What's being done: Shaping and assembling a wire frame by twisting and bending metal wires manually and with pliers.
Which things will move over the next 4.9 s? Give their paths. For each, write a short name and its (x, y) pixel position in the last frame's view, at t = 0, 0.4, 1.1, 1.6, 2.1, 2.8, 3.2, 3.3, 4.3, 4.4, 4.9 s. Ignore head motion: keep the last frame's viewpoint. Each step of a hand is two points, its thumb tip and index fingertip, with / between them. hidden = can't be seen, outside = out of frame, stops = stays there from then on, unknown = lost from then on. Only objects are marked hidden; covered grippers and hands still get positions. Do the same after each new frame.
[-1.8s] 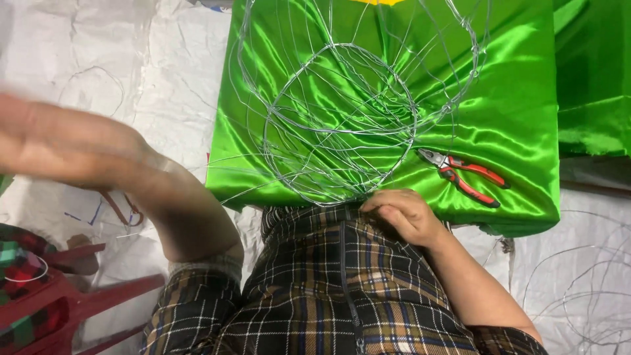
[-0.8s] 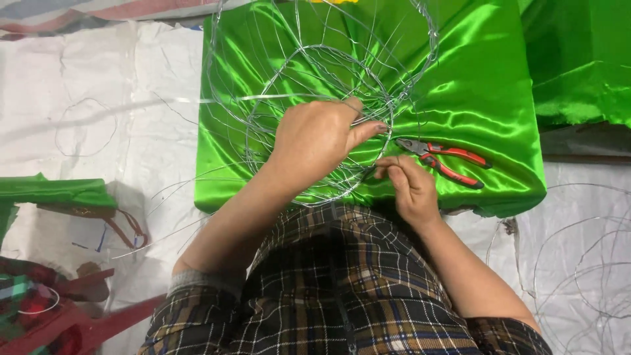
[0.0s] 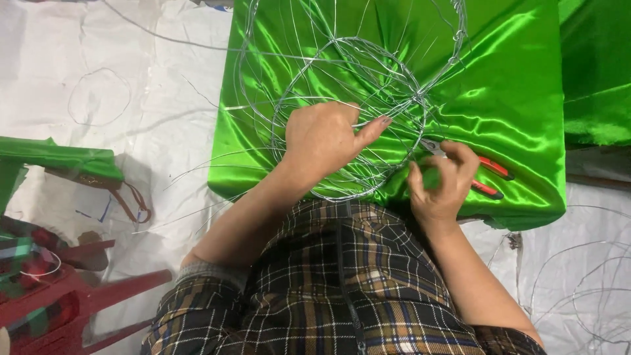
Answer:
left hand: (382, 118)/(347, 127) (377, 119)/(351, 124) (381, 112)/(359, 123) (378, 114)/(357, 125) (380, 111)/(359, 127) (389, 108)/(362, 124) (385, 111)/(364, 124) (383, 107)/(363, 123) (376, 98)/(360, 110) (380, 98)/(357, 98) (390, 109)/(368, 91)
right hand: (415, 156)/(429, 159) (405, 154)/(457, 127) (420, 160)/(416, 153) (422, 159)/(423, 176) (427, 155)/(429, 165) (428, 167)/(439, 155) (401, 142)/(396, 119) (406, 136)/(395, 121) (400, 136)/(399, 107) (399, 136)/(397, 108) (440, 132)/(435, 116)

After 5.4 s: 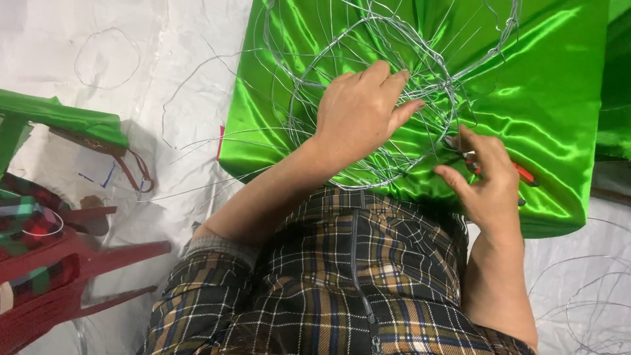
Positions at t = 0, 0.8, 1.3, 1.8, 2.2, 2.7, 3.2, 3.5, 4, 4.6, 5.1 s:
silver wire frame: (380, 74) (379, 69) (376, 68) (372, 61) (373, 56) (373, 56) (389, 57) (385, 60) (387, 60) (400, 62) (395, 56)
left hand: (419, 99)/(399, 71) (424, 97)/(399, 73) (410, 92)/(415, 69) (409, 89)/(416, 69) (430, 97)/(423, 122) (421, 134)/(426, 106) (375, 73)/(359, 13) (397, 98)/(407, 53) (377, 142)/(406, 102) (367, 134)/(360, 134) (381, 192)/(366, 185)
right hand: (436, 168)/(461, 127) (439, 163)/(479, 126) (434, 141)/(433, 115) (440, 128)/(435, 113) (439, 109)/(429, 107) (446, 115)/(438, 105) (440, 123)/(429, 110) (434, 121)/(425, 111) (440, 122)/(430, 113) (467, 107)/(466, 102) (457, 109)/(449, 104)

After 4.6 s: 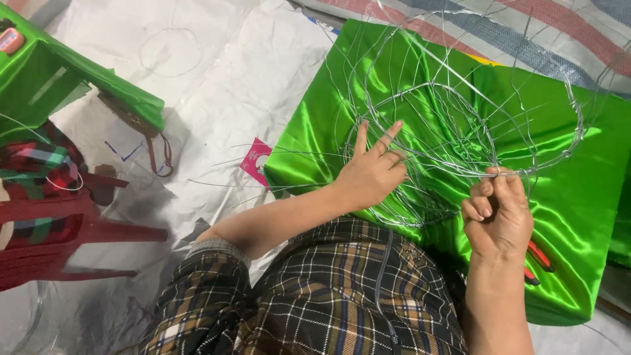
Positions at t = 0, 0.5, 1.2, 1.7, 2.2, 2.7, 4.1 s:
left hand: (403, 176)/(396, 175) (406, 231)/(392, 221) (423, 245)/(411, 249) (381, 189)/(380, 182) (338, 232)/(320, 240) (426, 253)/(379, 267) (456, 153)/(465, 153)
right hand: (500, 175)/(499, 171) (487, 175)/(481, 169) (484, 167)/(478, 161) (502, 165)/(494, 160) (491, 165)/(490, 166) (483, 161)/(485, 160) (407, 227)/(413, 213)

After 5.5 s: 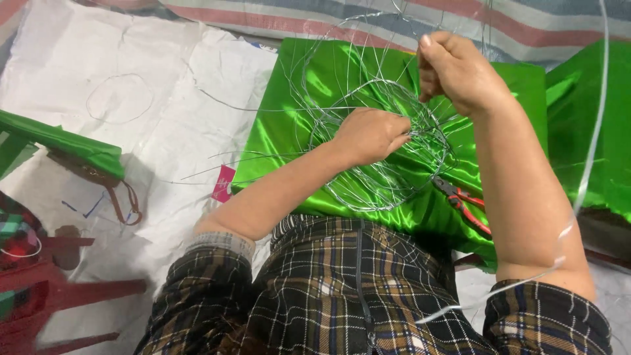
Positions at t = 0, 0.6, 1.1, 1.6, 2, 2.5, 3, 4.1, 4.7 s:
silver wire frame: (380, 113) (384, 109) (398, 114) (397, 116) (387, 105) (388, 108) (387, 111) (386, 120) (395, 115)
left hand: (406, 136)/(395, 136) (411, 127)/(398, 133) (413, 133)/(415, 132) (411, 130)/(411, 138) (407, 120)/(405, 123) (416, 118)/(417, 121) (413, 132)/(407, 134) (384, 140)/(371, 128) (389, 133)/(382, 129)
right hand: (424, 41)/(423, 64) (569, 107)/(542, 91) unknown

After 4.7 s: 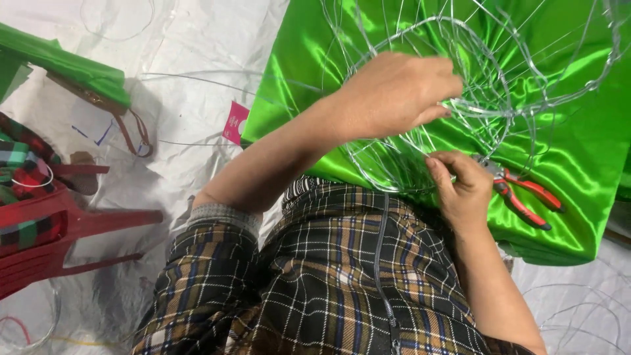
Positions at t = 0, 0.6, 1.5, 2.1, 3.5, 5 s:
silver wire frame: (458, 79) (454, 77) (452, 80) (453, 78) (462, 68) (451, 66)
left hand: (447, 104)/(440, 98) (483, 175)/(483, 178) (485, 188)/(495, 172) (404, 182)/(401, 148) (479, 184)/(447, 156) (462, 159)/(434, 161)
right hand: (432, 162)/(434, 160) (465, 151)/(465, 143) (504, 162)/(481, 131) (521, 159)/(501, 137) (497, 146)/(492, 149) (534, 134)/(603, 43)

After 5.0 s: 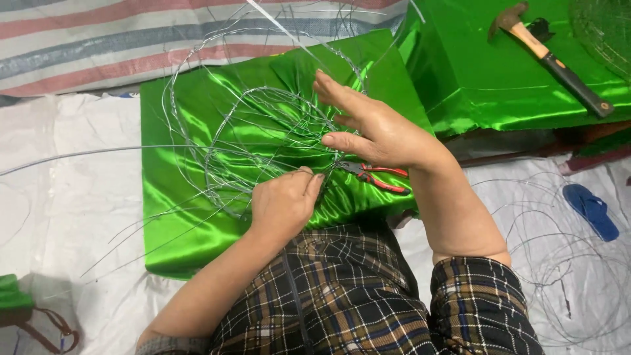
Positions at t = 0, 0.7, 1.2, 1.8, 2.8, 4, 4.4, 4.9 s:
silver wire frame: (268, 123) (267, 122) (283, 123) (281, 127) (276, 129) (275, 126) (269, 128) (277, 124)
left hand: (318, 176)/(307, 187) (311, 182)/(308, 191) (327, 170)/(327, 178) (317, 162)/(309, 182) (314, 161)/(308, 181) (313, 163)/(310, 172) (314, 167)/(309, 174) (312, 165)/(304, 177)
right hand: (325, 141)/(321, 74) (322, 177)/(298, 114) (371, 187)/(351, 176) (374, 170)/(378, 164) (359, 125)/(361, 128) (338, 179)/(330, 168) (322, 171)/(316, 154) (324, 176)/(320, 166)

